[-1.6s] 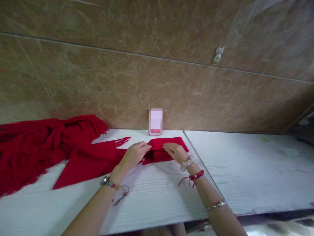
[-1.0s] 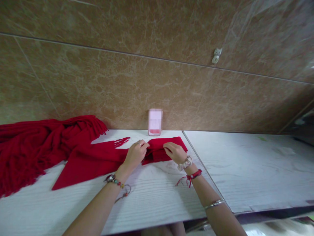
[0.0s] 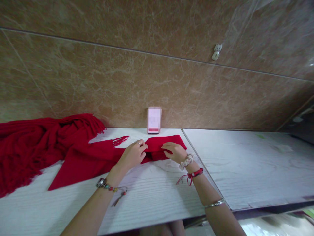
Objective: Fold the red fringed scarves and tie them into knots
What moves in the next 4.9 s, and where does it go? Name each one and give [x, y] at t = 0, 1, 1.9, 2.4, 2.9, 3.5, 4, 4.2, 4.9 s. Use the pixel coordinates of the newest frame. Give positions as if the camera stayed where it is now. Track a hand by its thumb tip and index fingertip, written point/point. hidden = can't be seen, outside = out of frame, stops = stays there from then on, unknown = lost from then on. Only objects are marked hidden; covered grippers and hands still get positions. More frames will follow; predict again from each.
red fringed scarf: [116, 155] [116, 157] [120, 156] [122, 156] [155, 149] [173, 144] [169, 146] stops
left hand: [142, 151]/[147, 151] [140, 153]/[155, 143] [144, 160]/[155, 148] [145, 159]/[155, 145] [151, 158]/[153, 149] [121, 137]/[125, 140] [125, 141]/[128, 134] [128, 144]/[129, 136] [122, 138]/[120, 132]
right hand: [164, 151]/[159, 149] [164, 148]/[159, 144] [169, 145]/[167, 139] [160, 147]/[157, 140] [185, 145]/[180, 140] [151, 150]/[146, 143] [149, 157]/[144, 148] stops

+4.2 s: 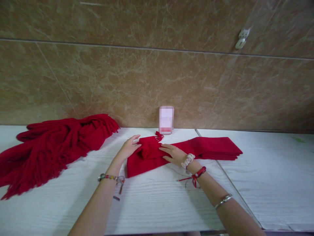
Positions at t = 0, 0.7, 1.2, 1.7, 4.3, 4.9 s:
red fringed scarf: [183, 147] [184, 147] [185, 146] [185, 146] [189, 149] [186, 148]
left hand: [140, 144]/[141, 136] [135, 138]/[133, 132] [134, 134]/[136, 127] [128, 143]/[129, 136] [122, 149]/[121, 138] [110, 148]/[112, 143]
right hand: [163, 157]/[157, 150] [164, 157]/[158, 149] [167, 156]/[163, 146] [168, 157]/[164, 147] [169, 151]/[161, 148] [170, 153]/[163, 148]

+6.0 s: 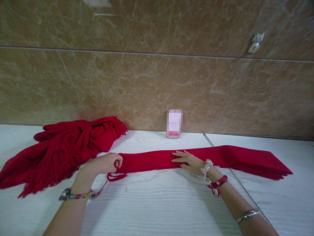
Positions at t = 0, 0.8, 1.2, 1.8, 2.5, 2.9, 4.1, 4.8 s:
red fringed scarf: [195, 154] [194, 154] [191, 157] [192, 155] [191, 156] [184, 159] [179, 159] [180, 159]
left hand: [109, 169]/[115, 171] [119, 169]/[120, 167] [154, 177]/[160, 164] [154, 185]/[160, 168] [153, 170]/[157, 161] [152, 164]/[156, 164] [164, 163]/[161, 151] unknown
right hand: [182, 165]/[170, 162] [177, 165]/[171, 163] [167, 168]/[161, 159] [174, 163]/[169, 155] [173, 163]/[168, 154] [190, 154]/[188, 146] [184, 159]/[182, 150] [189, 157]/[187, 149]

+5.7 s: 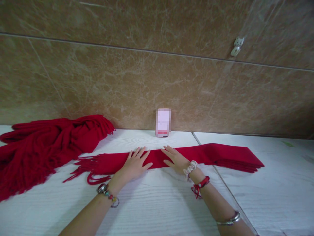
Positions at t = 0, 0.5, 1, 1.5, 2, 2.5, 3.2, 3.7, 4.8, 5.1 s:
right hand: [164, 161]/[160, 151] [171, 155]/[166, 147] [173, 155]/[170, 150] [163, 165]/[159, 154] [163, 163]/[160, 154] [163, 163]/[159, 154] [163, 163]/[159, 154] [164, 162]/[160, 155] [118, 172]/[114, 163] [117, 172]/[114, 163]

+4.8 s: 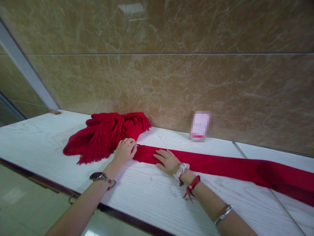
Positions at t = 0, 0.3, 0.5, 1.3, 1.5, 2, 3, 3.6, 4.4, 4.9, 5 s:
red fringed scarf: [201, 163] [202, 164] [202, 164] [203, 163] [202, 164] [200, 162] [201, 162] [204, 163] [213, 163] [208, 175] [208, 174]
left hand: [135, 146]/[137, 146] [130, 143]/[130, 146] [129, 143]/[130, 147] [123, 151]/[123, 155] [131, 150]/[134, 148] [137, 155]/[141, 149] [183, 165]/[187, 157] [202, 159]/[200, 157] [213, 159]/[212, 152] [201, 174]/[207, 169] [203, 174]/[207, 168]
right hand: [156, 164]/[153, 156] [156, 164]/[153, 156] [156, 165]/[153, 156] [156, 165]/[153, 156] [156, 164]/[153, 156] [156, 166]/[155, 154] [219, 176]/[214, 162] [218, 172]/[209, 167] [260, 164]/[264, 153] [272, 183]/[269, 170] [274, 183]/[270, 170]

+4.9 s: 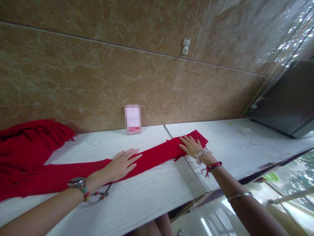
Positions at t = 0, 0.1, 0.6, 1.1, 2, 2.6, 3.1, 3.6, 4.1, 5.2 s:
red fringed scarf: [143, 161] [143, 160] [135, 161] [132, 161] [139, 146] [183, 142] [183, 141] [186, 141] [169, 144] [126, 147]
left hand: [135, 164]/[141, 156] [136, 163]/[142, 155] [116, 159]/[121, 149] [119, 157]/[123, 151] [142, 141]/[140, 140] [190, 152]/[184, 134] [174, 142]/[184, 133] [182, 147]/[190, 142] [166, 148]/[170, 140] [108, 147]/[121, 140]
right hand: [179, 146]/[179, 138] [180, 145]/[179, 137] [152, 164]/[148, 153] [148, 169]/[142, 159] [145, 152]/[139, 149] [205, 133]/[202, 133] [207, 135]/[206, 134] unknown

